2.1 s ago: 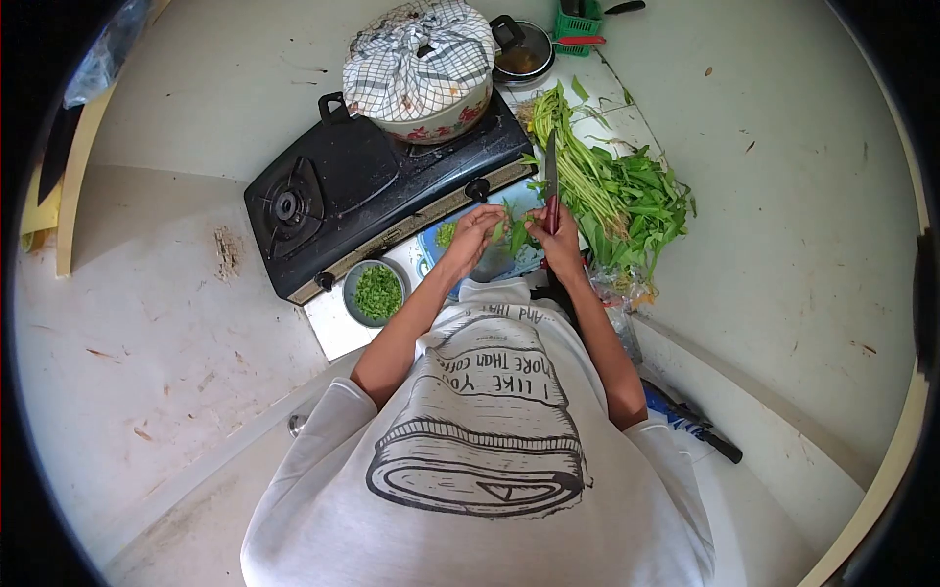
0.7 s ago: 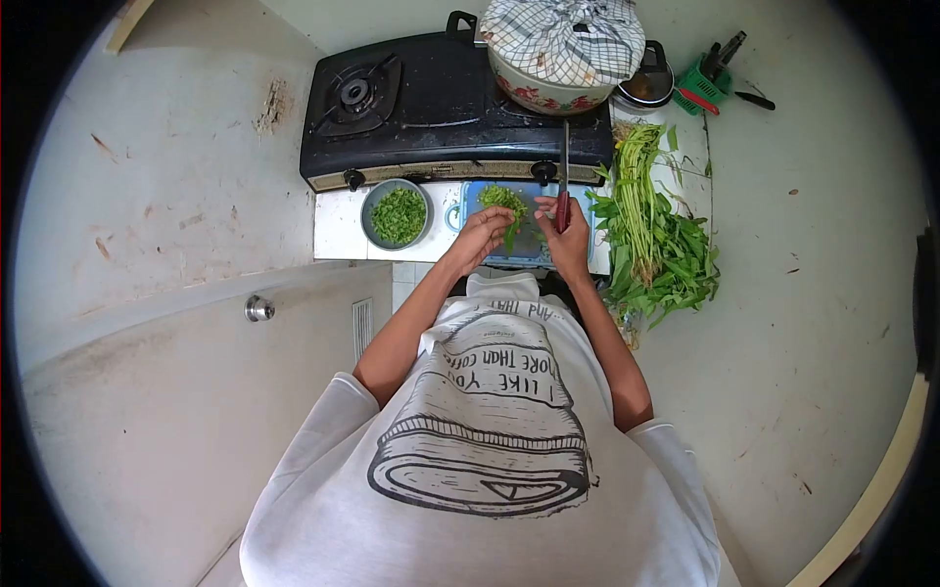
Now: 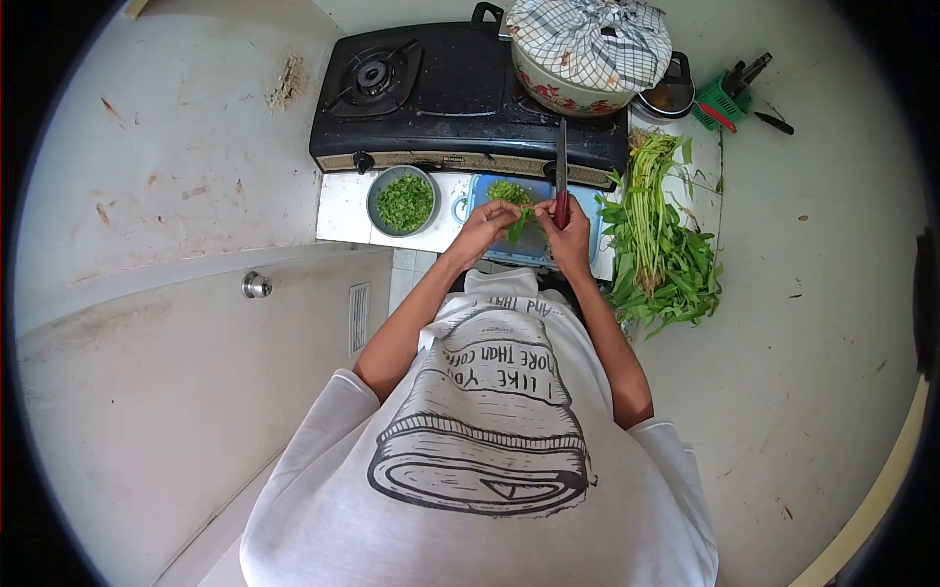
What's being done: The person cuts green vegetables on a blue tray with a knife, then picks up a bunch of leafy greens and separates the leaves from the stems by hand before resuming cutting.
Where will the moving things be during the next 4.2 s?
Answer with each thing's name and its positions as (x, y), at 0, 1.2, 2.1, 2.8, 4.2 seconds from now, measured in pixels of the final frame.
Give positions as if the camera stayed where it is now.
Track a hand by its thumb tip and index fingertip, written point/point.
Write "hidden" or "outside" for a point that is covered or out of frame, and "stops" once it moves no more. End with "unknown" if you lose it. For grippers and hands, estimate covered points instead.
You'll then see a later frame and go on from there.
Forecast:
red-handled kitchen knife: (561, 175) (546, 171) (616, 205) (503, 230) (492, 237)
leafy green sprig: (521, 220) (511, 219) (491, 216) (468, 225) (471, 224)
left hand: (516, 217)/(520, 215) (503, 219)/(506, 218) (498, 215)/(501, 213) (467, 223)/(467, 216) (469, 225)/(469, 220)
right hand: (540, 209)/(549, 211) (532, 210)/(542, 209) (591, 235)/(595, 237) (514, 256)/(525, 254) (502, 257)/(516, 255)

